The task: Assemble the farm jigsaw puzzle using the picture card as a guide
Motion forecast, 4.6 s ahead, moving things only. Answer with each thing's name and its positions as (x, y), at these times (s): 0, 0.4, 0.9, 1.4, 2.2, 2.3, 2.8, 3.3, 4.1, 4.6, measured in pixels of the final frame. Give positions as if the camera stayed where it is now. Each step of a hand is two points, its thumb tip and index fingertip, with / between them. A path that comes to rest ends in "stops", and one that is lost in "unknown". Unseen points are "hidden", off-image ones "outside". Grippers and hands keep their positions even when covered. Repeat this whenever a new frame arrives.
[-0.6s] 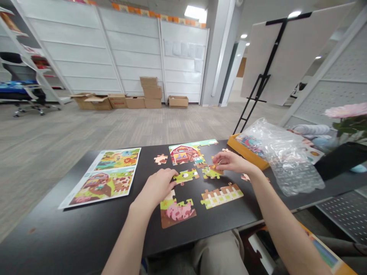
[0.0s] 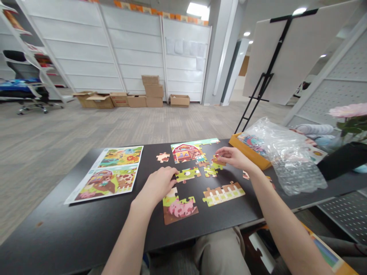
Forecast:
brown and green puzzle piece: (217, 163) (210, 165) (197, 176) (200, 180) (199, 182) (199, 182) (197, 176) (187, 174) (151, 177) (151, 177)
left hand: (174, 180)/(178, 176) (177, 180)/(179, 175) (177, 180)/(179, 177) (176, 180)/(180, 177) (175, 180)/(179, 177) (175, 179)/(179, 177) (194, 184)/(194, 167) (184, 181)/(187, 166) (150, 180)/(152, 174) (148, 181)/(152, 176)
right hand: (217, 159)/(216, 155) (209, 162)/(208, 160) (200, 176)/(200, 172) (203, 178)/(204, 177) (201, 181)/(200, 178) (201, 180)/(200, 178) (201, 173)/(199, 169) (205, 163)/(204, 162) (219, 159)/(218, 157) (217, 165)/(217, 162)

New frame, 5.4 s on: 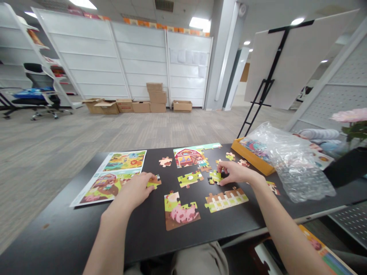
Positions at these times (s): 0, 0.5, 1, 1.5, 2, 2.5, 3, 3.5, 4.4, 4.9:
green patterned puzzle piece: (215, 177) (222, 153) (204, 178) (204, 183) (203, 184) (207, 177) (210, 176) (209, 178) (221, 154) (221, 154)
left hand: (151, 185)/(154, 180) (150, 184)/(155, 179) (181, 182)/(184, 180) (185, 184)/(190, 183) (185, 184)/(191, 184) (184, 184)/(190, 184) (182, 184)/(190, 185) (182, 184)/(189, 187) (186, 183)/(190, 185) (187, 183)/(190, 185)
right hand: (220, 184)/(220, 175) (223, 153)/(227, 152) (207, 175)/(209, 174) (204, 180)/(206, 180) (201, 181)/(204, 181) (207, 173)/(210, 172) (210, 172)/(213, 171) (209, 174)/(212, 174) (221, 152)/(224, 154) (224, 154)/(224, 152)

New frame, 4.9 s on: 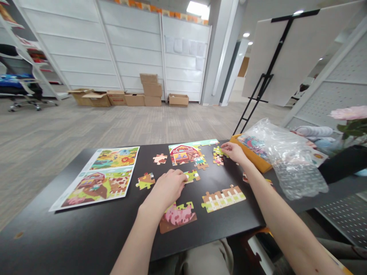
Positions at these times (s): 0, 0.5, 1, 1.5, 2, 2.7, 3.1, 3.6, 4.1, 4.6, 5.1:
green patterned puzzle piece: (218, 151) (218, 154) (217, 155) (216, 158) (216, 158) (216, 158) (216, 158) (216, 158) (213, 158) hidden hidden
green puzzle section with white animal: (190, 176) (190, 176) (191, 177) (190, 177) (195, 181) (202, 181) stops
left hand: (182, 182)/(186, 183) (184, 182)/(186, 183) (183, 182)/(186, 183) (182, 183)/(186, 184) (187, 186)/(191, 189) (192, 186)/(200, 189) (192, 186)/(199, 190) (192, 186)/(198, 188) (189, 187)/(192, 180) stops
right hand: (221, 151)/(221, 149) (220, 155)/(220, 152) (218, 155)/(218, 153) (218, 158)/(215, 157) (217, 161)/(215, 156) (225, 165)/(225, 165) (242, 149)/(238, 150) (233, 153)/(230, 154) (210, 162)/(212, 155) (213, 176)/(209, 169) (211, 184)/(209, 175)

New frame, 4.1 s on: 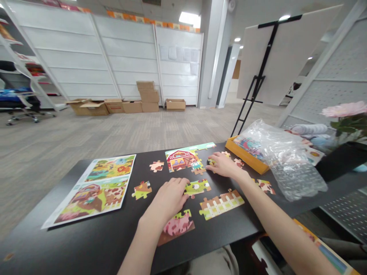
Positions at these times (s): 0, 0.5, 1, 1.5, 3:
green patterned puzzle piece: (210, 162) hidden hidden hidden (220, 168)
green puzzle section with white animal: (197, 187) (196, 187) (196, 186) (194, 187) (185, 192)
left hand: (186, 194)/(188, 186) (187, 195)/(188, 187) (187, 194)/(189, 185) (184, 197)/(188, 185) (179, 199)/(184, 190)
right hand: (207, 166)/(209, 159) (210, 181)/(206, 174) (208, 190)/(206, 180) (204, 186)/(205, 179) (214, 148)/(215, 148)

